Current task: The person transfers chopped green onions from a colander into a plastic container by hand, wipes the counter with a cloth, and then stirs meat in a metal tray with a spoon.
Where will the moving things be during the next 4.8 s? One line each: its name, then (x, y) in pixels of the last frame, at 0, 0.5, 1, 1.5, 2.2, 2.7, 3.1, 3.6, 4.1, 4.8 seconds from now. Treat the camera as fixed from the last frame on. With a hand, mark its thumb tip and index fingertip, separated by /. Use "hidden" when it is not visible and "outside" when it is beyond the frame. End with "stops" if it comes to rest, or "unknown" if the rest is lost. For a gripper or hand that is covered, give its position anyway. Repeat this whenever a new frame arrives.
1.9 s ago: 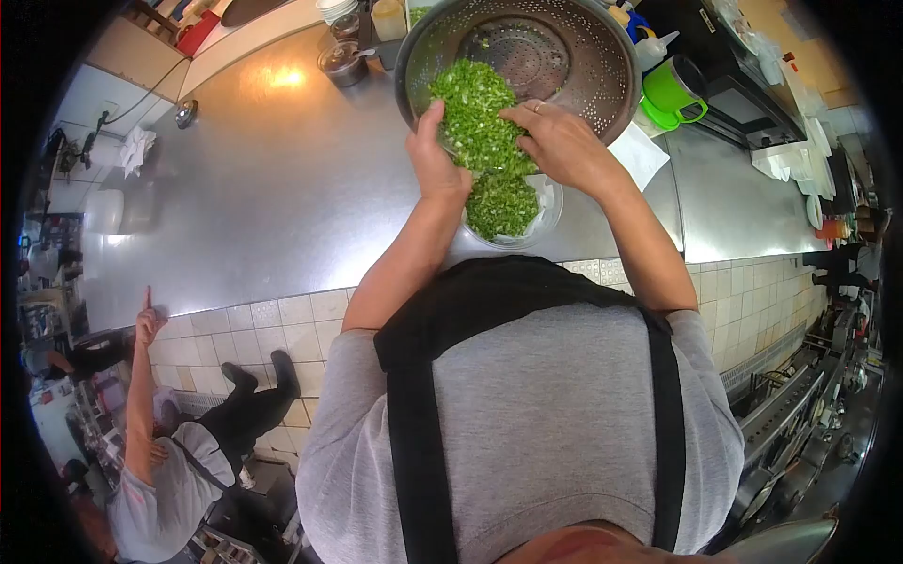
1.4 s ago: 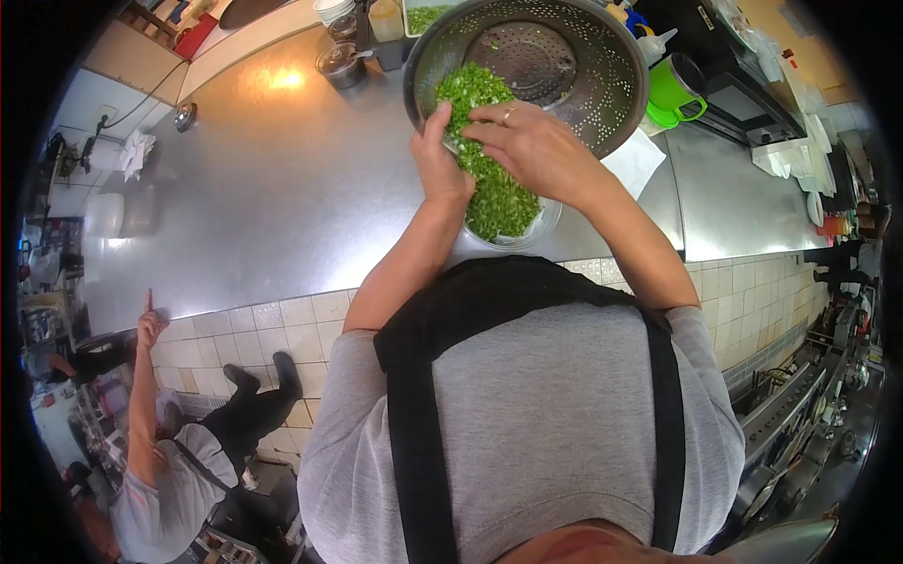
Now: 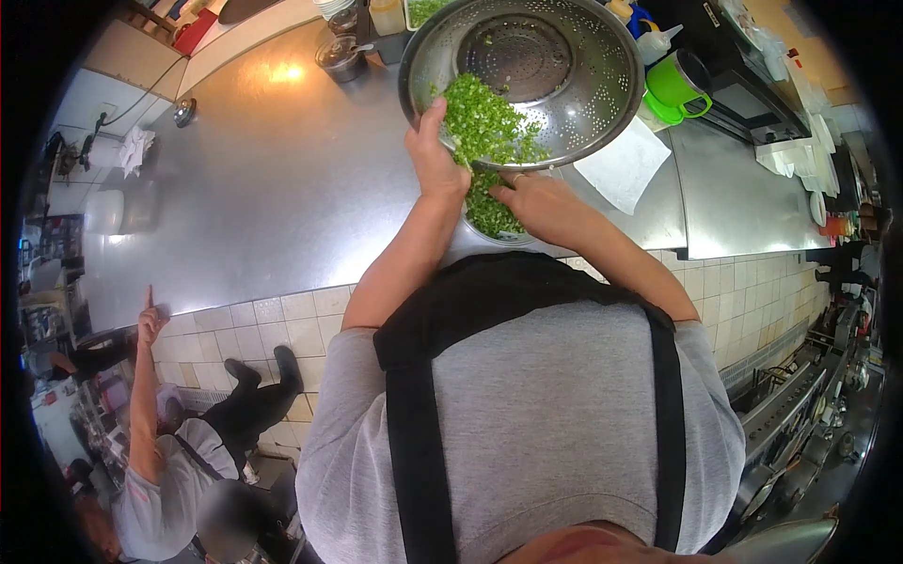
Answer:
steel colander: (521, 79) (527, 76) (544, 85) (544, 82) (524, 75) (528, 83) (537, 93) (571, 124) (577, 137) (588, 160)
chopped green onions: (487, 141) (493, 158) (506, 198) (529, 186) stops
left hand: (439, 102)/(444, 88) (441, 101)/(445, 87) (445, 100)/(451, 83) (439, 101)/(450, 84) (430, 96)/(444, 82) (435, 96)/(440, 82) (440, 99)/(438, 81) (423, 122)/(470, 73) (396, 67)/(467, 50) (426, 105)/(492, 93)
right hand: (512, 203)/(497, 196) (530, 183)/(510, 174) (486, 159)/(483, 140) (494, 121)/(493, 115) (533, 80)/(520, 67) (522, 117)/(506, 104) (579, 140)/(586, 122) (611, 172)/(613, 165) (617, 177)/(615, 174) (623, 202)/(635, 185)

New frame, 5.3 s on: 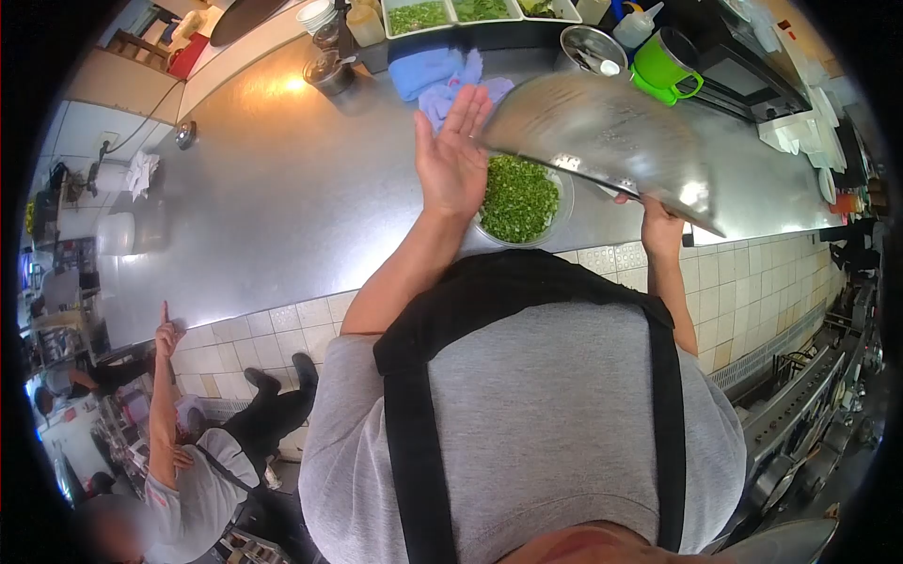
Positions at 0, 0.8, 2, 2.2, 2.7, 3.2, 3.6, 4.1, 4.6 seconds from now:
steel colander: (604, 141) (593, 147) (317, 150) stops
clear round plastic container: (521, 200) (521, 200) (521, 200) (521, 200) (483, 331) (470, 314) (462, 309) (449, 338) (518, 242)
white paper towel: hidden hidden (608, 135) (606, 136) (623, 174) (558, 105) (487, 227) (436, 328) (630, 175)
chopped green onions: (518, 199) (518, 199) (518, 199) (518, 199) (460, 325) (463, 308) (459, 301) (449, 333) (508, 232)
left hand: (413, 112)/(476, 90) (426, 100)/(486, 76) (319, 210)/(331, 202) (473, 196)/(462, 178) (419, 349)/(414, 318) (431, 327)/(427, 306) (427, 320)/(426, 300) (408, 337)/(409, 320) (464, 246)/(465, 218)
right hand: (636, 190)/(632, 179) (633, 182)/(629, 178) (619, 154)/(624, 134) (594, 148)/(601, 120) (617, 182)/(614, 173) (557, 100)/(550, 92) (497, 235)/(485, 231) (447, 301)/(435, 305) (611, 159)/(604, 137)

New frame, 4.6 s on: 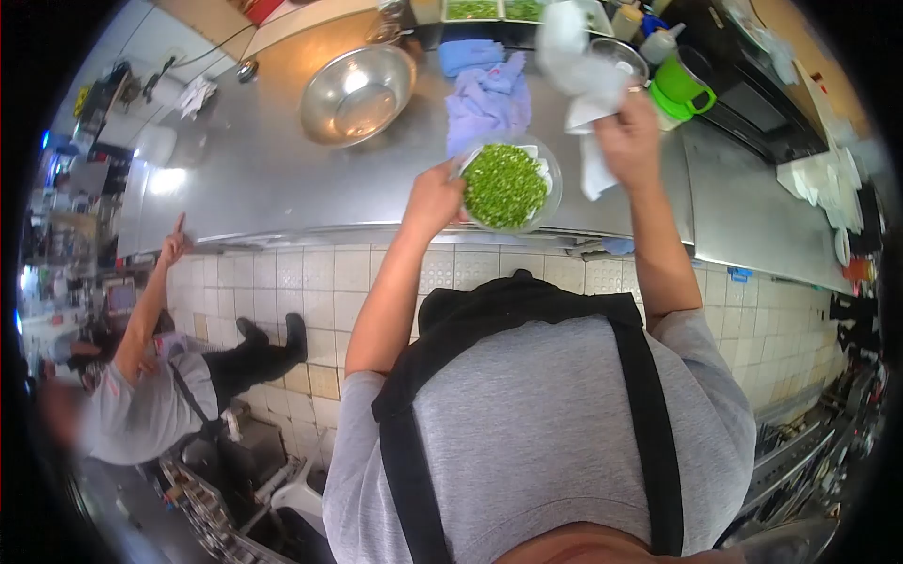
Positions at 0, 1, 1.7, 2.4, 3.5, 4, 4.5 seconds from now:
clear round plastic container: (508, 183) (546, 164) (546, 164) (546, 164) (558, 162) (659, 202) (723, 283)
white paper towel: (586, 87) (540, 168) (542, 165) (544, 159) (558, 166) (665, 205) (723, 285)
lavender cleaning cloth: (488, 103) (488, 103) (488, 103) (488, 103) (490, 108) (562, 240) (480, 144)
left hand: (460, 183)/(468, 165) (530, 179)/(532, 153) (532, 188)/(531, 175) (516, 175)/(524, 140) (476, 114)/(475, 104) (559, 214)/(566, 211) (495, 135)/(495, 111)
right hand: (591, 106)/(581, 83) (564, 175)/(551, 149) (556, 144)/(557, 141) (585, 169)/(575, 137) (595, 147)/(586, 130) (692, 225)/(697, 210) (740, 314)/(746, 303)

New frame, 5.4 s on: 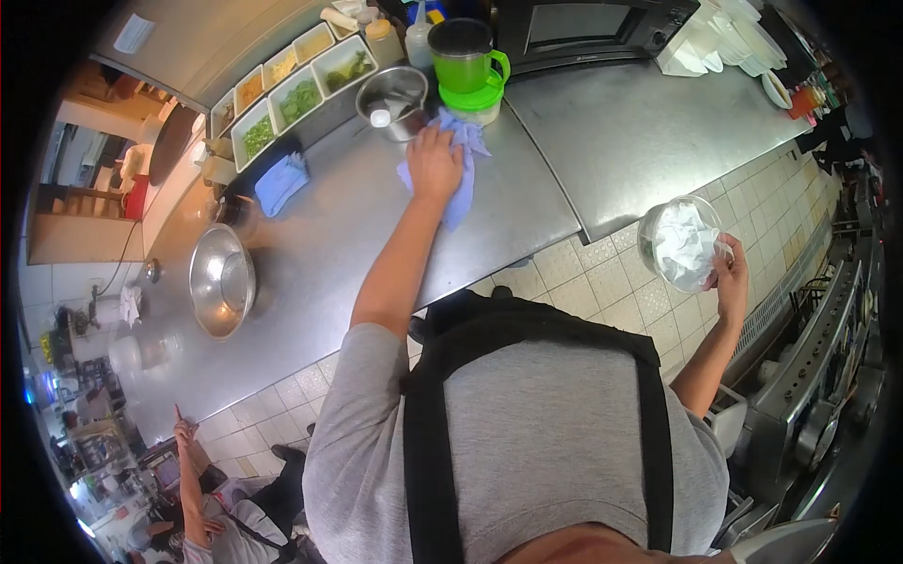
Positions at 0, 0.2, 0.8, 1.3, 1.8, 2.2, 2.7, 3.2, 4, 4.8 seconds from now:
steel colander: (222, 281) (222, 281) (222, 281) (222, 281) (222, 281) (222, 281) (252, 277) (501, 382) (679, 448) (700, 494)
clear round plastic container: (681, 244) (686, 255) (708, 283) (593, 184) (482, 151) (478, 158) stops
white paper towel: (684, 241) (688, 254) (713, 283) (603, 176) (494, 140) (478, 152) stops
lavender cleaning cloth: (449, 164) (527, 213) (604, 196) (341, 312) (264, 361) (297, 312) (358, 296) (534, 434) (625, 544) (658, 561)
left hand: (456, 144)/(451, 134) (539, 214)/(545, 207) (614, 199)/(630, 195) (344, 329)/(335, 307) (258, 355)/(253, 350) (224, 320)/(238, 316) (255, 332)/(257, 319) (432, 404)/(433, 359) (659, 455)/(685, 453) (693, 491)/(693, 479)
right hand: (715, 258)/(717, 239) (718, 269)/(720, 252) (740, 297)/(745, 286) (637, 175)/(633, 157) (529, 132)/(528, 120) (326, 298)/(310, 264) (376, 292)/(370, 267) (533, 432)/(530, 418) (627, 536)/(628, 526) (647, 554)/(652, 558)

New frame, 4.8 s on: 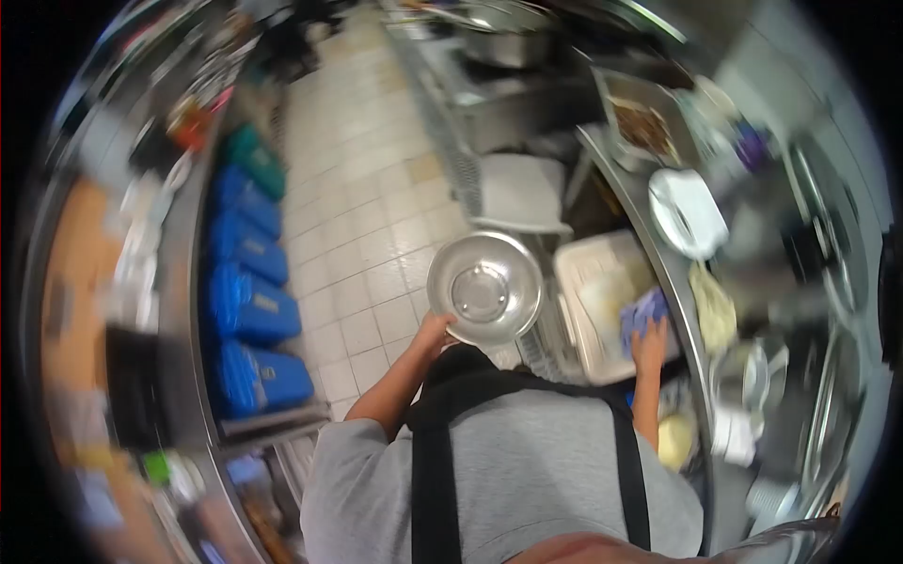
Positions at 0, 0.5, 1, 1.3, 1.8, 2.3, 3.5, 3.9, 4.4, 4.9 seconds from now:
steel colander: (485, 288) (303, 302) (302, 171) (280, 129) (278, 75) (275, 46) (207, 51) (203, 56) (215, 62) (219, 62)
left hand: (456, 318)/(455, 309) (311, 316)/(314, 314) (290, 185)/(297, 188) (269, 136)/(271, 138) (255, 79)/(255, 81) (254, 48)/(251, 49) (212, 43)/(213, 42) (207, 47)/(207, 46) (211, 57)/(210, 59) (228, 48)/(225, 49)
right hand: (635, 332)/(651, 317) (422, 242)/(416, 227) (377, 157)/(377, 154) (321, 101)/(323, 101) (284, 60)/(288, 64) (282, 35)/(284, 38) (219, 54)/(221, 56) (217, 58)/(216, 61) (215, 49)/(214, 51) (215, 50)/(213, 51)

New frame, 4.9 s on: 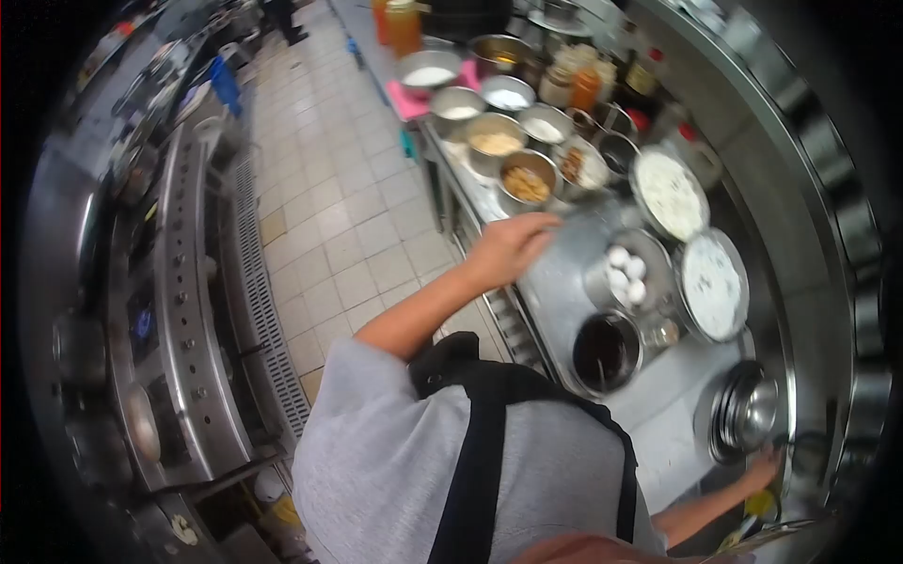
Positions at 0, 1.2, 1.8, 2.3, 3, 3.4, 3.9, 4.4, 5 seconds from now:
left hand: (547, 243)/(554, 228) (265, 248)/(262, 247) (240, 135)/(242, 137) (254, 99)/(256, 99) (262, 43)/(263, 44) (267, 54)/(267, 57) (264, 36)/(264, 38) (254, 49)/(253, 53) (242, 70)/(242, 75)
right hand: (766, 448)/(773, 446) (304, 75)/(298, 76) (275, 47)/(281, 48) (288, 21)/(290, 22) outside outside outside outside (232, 29)/(231, 30)

